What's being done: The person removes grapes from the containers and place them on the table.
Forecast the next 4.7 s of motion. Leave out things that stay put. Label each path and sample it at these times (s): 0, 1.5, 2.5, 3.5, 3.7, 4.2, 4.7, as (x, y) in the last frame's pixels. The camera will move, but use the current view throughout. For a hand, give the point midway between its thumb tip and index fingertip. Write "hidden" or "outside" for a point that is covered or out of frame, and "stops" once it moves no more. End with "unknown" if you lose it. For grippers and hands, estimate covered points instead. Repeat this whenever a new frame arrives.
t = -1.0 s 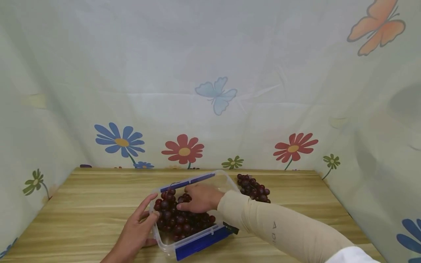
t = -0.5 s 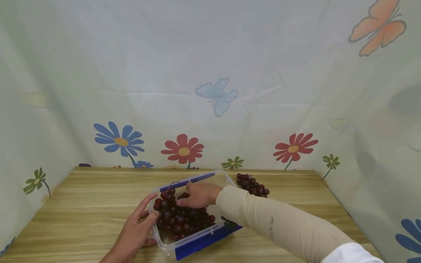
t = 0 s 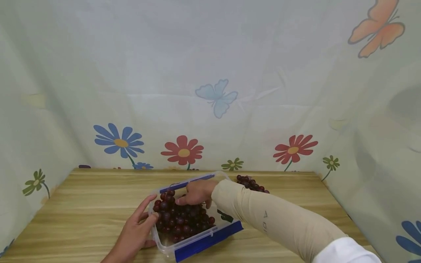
bunch of dark red grapes: (197, 215) (202, 215) (208, 218) (208, 215) (208, 211) (211, 204) (214, 203)
right hand: (179, 200) (179, 202) (182, 211) (186, 211) (189, 207) (191, 198) (195, 195)

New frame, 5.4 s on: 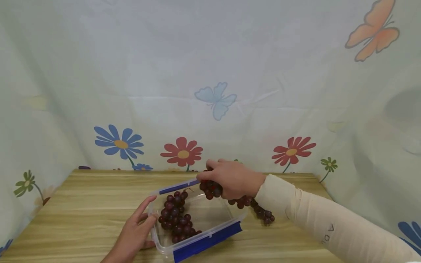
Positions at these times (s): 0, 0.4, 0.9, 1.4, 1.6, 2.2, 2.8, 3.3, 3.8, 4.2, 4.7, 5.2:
bunch of dark red grapes: (227, 194) (241, 196) (253, 198) (266, 188) (271, 186) (282, 186) (288, 190) (290, 193) (285, 195) (284, 198) (280, 197) (274, 199)
right hand: (205, 186) (218, 182) (231, 179) (244, 179) (249, 179) (261, 177) (267, 181) (270, 182) (267, 182) (268, 184) (264, 183) (261, 182)

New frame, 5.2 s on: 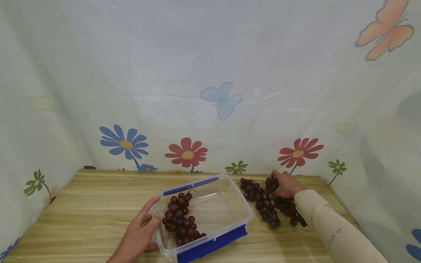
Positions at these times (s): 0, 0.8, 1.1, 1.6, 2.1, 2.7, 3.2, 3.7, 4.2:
right hand: (267, 184) (265, 182) (261, 178) (250, 177) (235, 176) unknown

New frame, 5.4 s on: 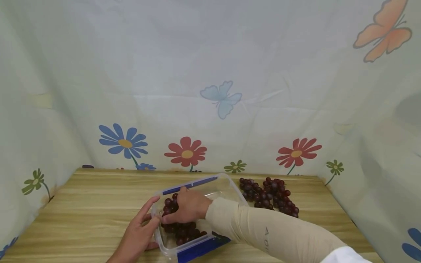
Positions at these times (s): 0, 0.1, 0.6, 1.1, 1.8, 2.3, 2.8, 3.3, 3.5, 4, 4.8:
bunch of dark red grapes: (178, 222) (179, 222) (179, 221) (177, 218) (174, 217) (174, 215) (174, 213) (175, 212) (175, 212) (177, 211) (196, 199)
right hand: (170, 209) (170, 211) (168, 204) (162, 211) (168, 218) (166, 213) (168, 211) (167, 216) (167, 217) (171, 219) (190, 203)

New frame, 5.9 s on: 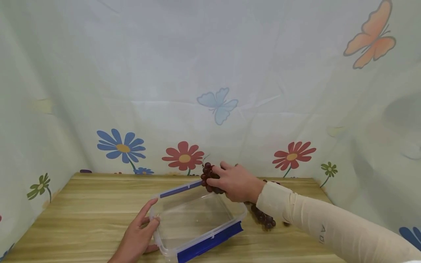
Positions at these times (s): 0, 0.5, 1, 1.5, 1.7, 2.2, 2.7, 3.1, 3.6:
bunch of dark red grapes: (219, 182) (225, 181) (229, 180) (239, 176) (247, 171) (272, 164) (291, 169) (300, 183) (300, 197)
right hand: (212, 184) (216, 186) (219, 185) (229, 177) (236, 174) (259, 165) (275, 166) (283, 175) (287, 186)

